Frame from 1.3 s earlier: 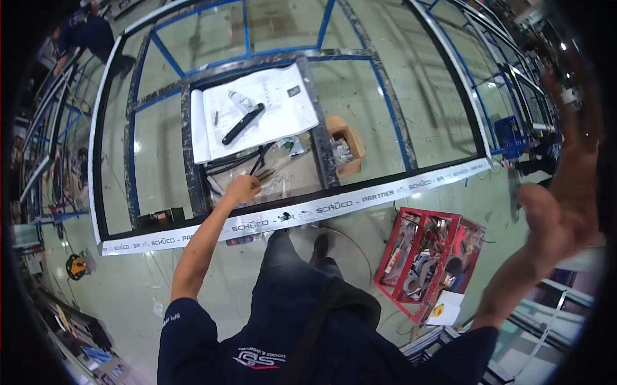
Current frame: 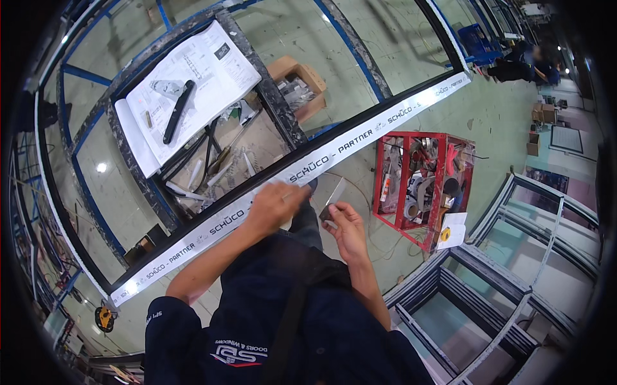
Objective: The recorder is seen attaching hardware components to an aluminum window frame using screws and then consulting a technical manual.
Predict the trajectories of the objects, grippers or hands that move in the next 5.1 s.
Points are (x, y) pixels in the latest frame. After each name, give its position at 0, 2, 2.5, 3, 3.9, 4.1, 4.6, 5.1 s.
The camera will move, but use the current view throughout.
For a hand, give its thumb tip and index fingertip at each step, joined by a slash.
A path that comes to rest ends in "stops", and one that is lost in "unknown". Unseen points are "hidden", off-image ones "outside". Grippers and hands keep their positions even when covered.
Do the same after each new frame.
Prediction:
thin metal blade: (333, 198) (350, 196) (351, 197) (353, 197) (337, 179) (328, 170) (319, 156) (321, 160)
piece of black-and-white protective film: (253, 205) (253, 205) (253, 205) (253, 205) (253, 205) (253, 205) (253, 205) (266, 190)
left hand: (294, 201)/(302, 190) (290, 177)/(286, 171) (285, 167)/(282, 164) (288, 167)/(284, 158) (305, 169)/(297, 158) (311, 160)/(305, 156) (311, 160)/(309, 159) (315, 170)/(313, 169)
right hand: (333, 208)/(330, 206) (348, 203)/(345, 201) unknown

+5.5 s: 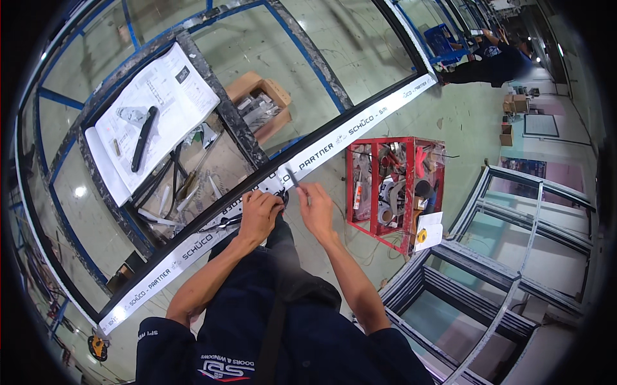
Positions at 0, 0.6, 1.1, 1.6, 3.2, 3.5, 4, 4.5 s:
thin metal blade: (293, 180) (308, 185) (321, 204) hidden (349, 180) (350, 173) (350, 175) (351, 182)
piece of black-and-white protective film: (237, 211) (256, 197) (238, 216) stops
left hand: (279, 206)/(279, 203) (262, 185)/(257, 174) (269, 181)/(268, 178) (268, 181)/(266, 176) (269, 191)/(266, 184) stops
right hand: (301, 188)/(302, 186) (311, 199)/(313, 197) (321, 212)/(323, 212) (325, 190)/(326, 186) (353, 190)/(354, 187) (353, 185)/(354, 183) (350, 189)/(351, 187) (351, 195)/(351, 192)

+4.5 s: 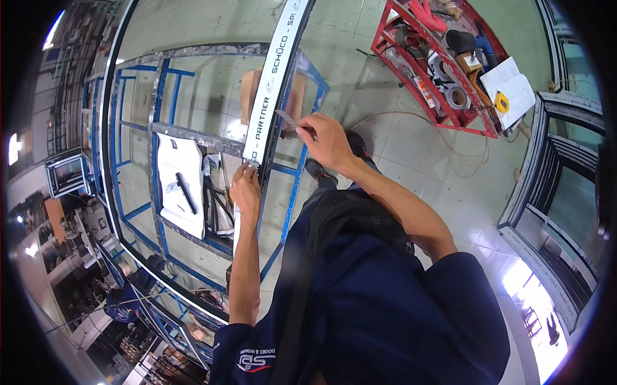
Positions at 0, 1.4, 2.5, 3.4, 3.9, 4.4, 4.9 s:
thin metal blade: (288, 120) (277, 126) (279, 128) (282, 135) (292, 131) (297, 134) (281, 147)
right hand: (299, 131)/(301, 126) (290, 136)/(292, 132) (291, 138)/(293, 132) (293, 142)/(294, 137) (303, 141)/(305, 137) (307, 144)/(310, 140) (293, 152)/(296, 148)

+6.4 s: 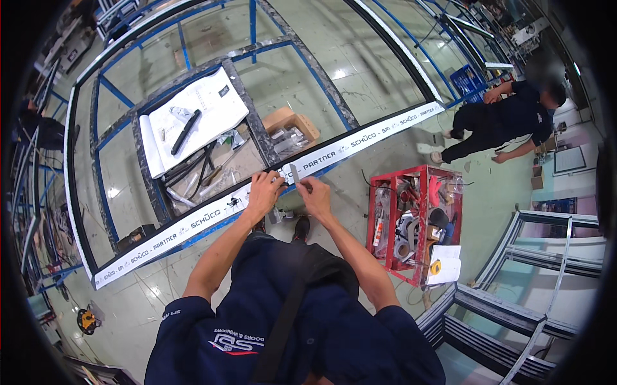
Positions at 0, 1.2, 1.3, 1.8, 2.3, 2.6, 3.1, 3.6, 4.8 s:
thin metal blade: (295, 175) (284, 170) (284, 169) (281, 166) (280, 165) (281, 166) (285, 160) (297, 164) (282, 158)
piece of black-and-white protective film: (245, 196) (245, 196) (245, 196) (245, 196) (248, 195) (247, 194) (251, 194) stops
left hand: (285, 187)/(283, 180) (281, 181)/(280, 177) (280, 179)/(278, 176) (280, 181)/(278, 174) (278, 178)/(275, 175) (276, 176)/(274, 175) (270, 174)/(270, 173) (280, 180)/(278, 168) (258, 175)/(258, 176)
right hand: (299, 184)/(301, 182) (289, 176)/(293, 176) (289, 176)/(293, 176) (285, 170)/(288, 170) (284, 170)/(288, 171) (284, 172)/(289, 172) (288, 164)/(290, 165) (299, 170)/(299, 171) (286, 163)/(289, 164)

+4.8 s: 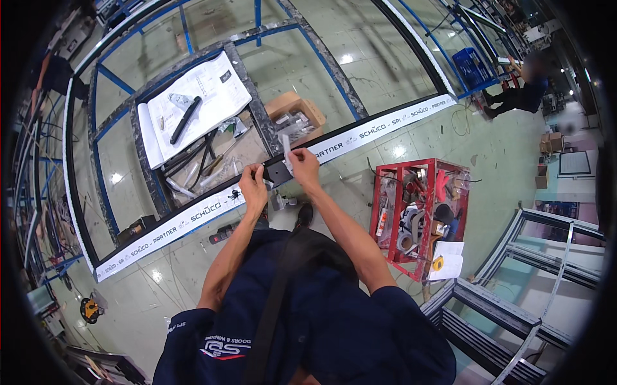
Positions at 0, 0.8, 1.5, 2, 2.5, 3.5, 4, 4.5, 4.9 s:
thin metal blade: (286, 147) (356, 194) (335, 202) (264, 224) (217, 243) (218, 228) (218, 225) (218, 221) (219, 217)
piece of black-and-white protective film: (254, 184) (252, 185) (210, 207) (193, 219) (188, 229) (195, 230) (187, 226) (185, 223) (183, 222)
left hand: (261, 166)/(260, 167) (263, 181)/(252, 194) (201, 209)/(204, 219) (177, 234)/(174, 250) (168, 245)/(166, 261) (187, 253)/(180, 264) (168, 239)/(161, 256) (166, 237)/(157, 253) (163, 236)/(154, 249)
right hand: (290, 153)/(293, 154) (358, 204)/(358, 202) (339, 212)/(338, 210) (278, 223)/(278, 216) (230, 246)/(233, 244) (219, 229)/(220, 229) (221, 227)/(223, 227) (223, 223)/(225, 224) (223, 221)/(225, 222)

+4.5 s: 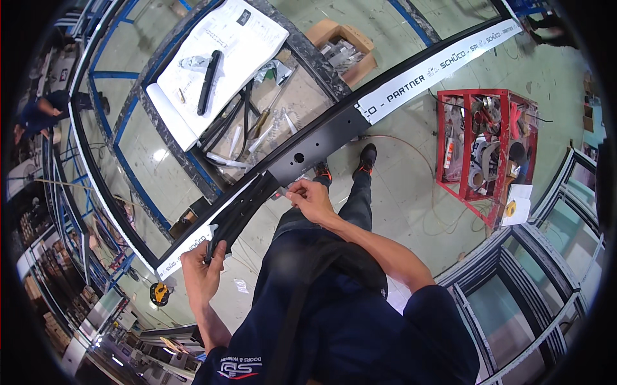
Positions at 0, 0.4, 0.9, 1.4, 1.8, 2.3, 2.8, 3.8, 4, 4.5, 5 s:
thin metal blade: (282, 192) (282, 188) (283, 173) (246, 208) (316, 137) (321, 125) hidden hidden hidden hidden hidden
piece of black-and-white protective film: (243, 210) (240, 211) (223, 213) (150, 215) (182, 239) (203, 221) (199, 258) (308, 261) (336, 274) (332, 280) (351, 264)
left hand: (225, 243)/(219, 261) (221, 242)/(213, 259) (205, 236)/(198, 245) (151, 248)/(138, 235) (181, 257)/(166, 244) (188, 250)/(172, 229) (190, 274)/(182, 249) (286, 266)/(292, 257) (310, 261)/(316, 258) (296, 282)/(316, 259) (350, 271)/(339, 259)
right hand: (289, 194)/(291, 193) (288, 192)/(291, 191) (298, 184)/(300, 183) (268, 208)/(268, 205) (323, 151)/(324, 150) (334, 133)/(337, 133) (245, 221)/(259, 223) (333, 253)/(312, 257) (356, 283)/(335, 287) (356, 286)/(343, 286) (366, 274)/(362, 268)

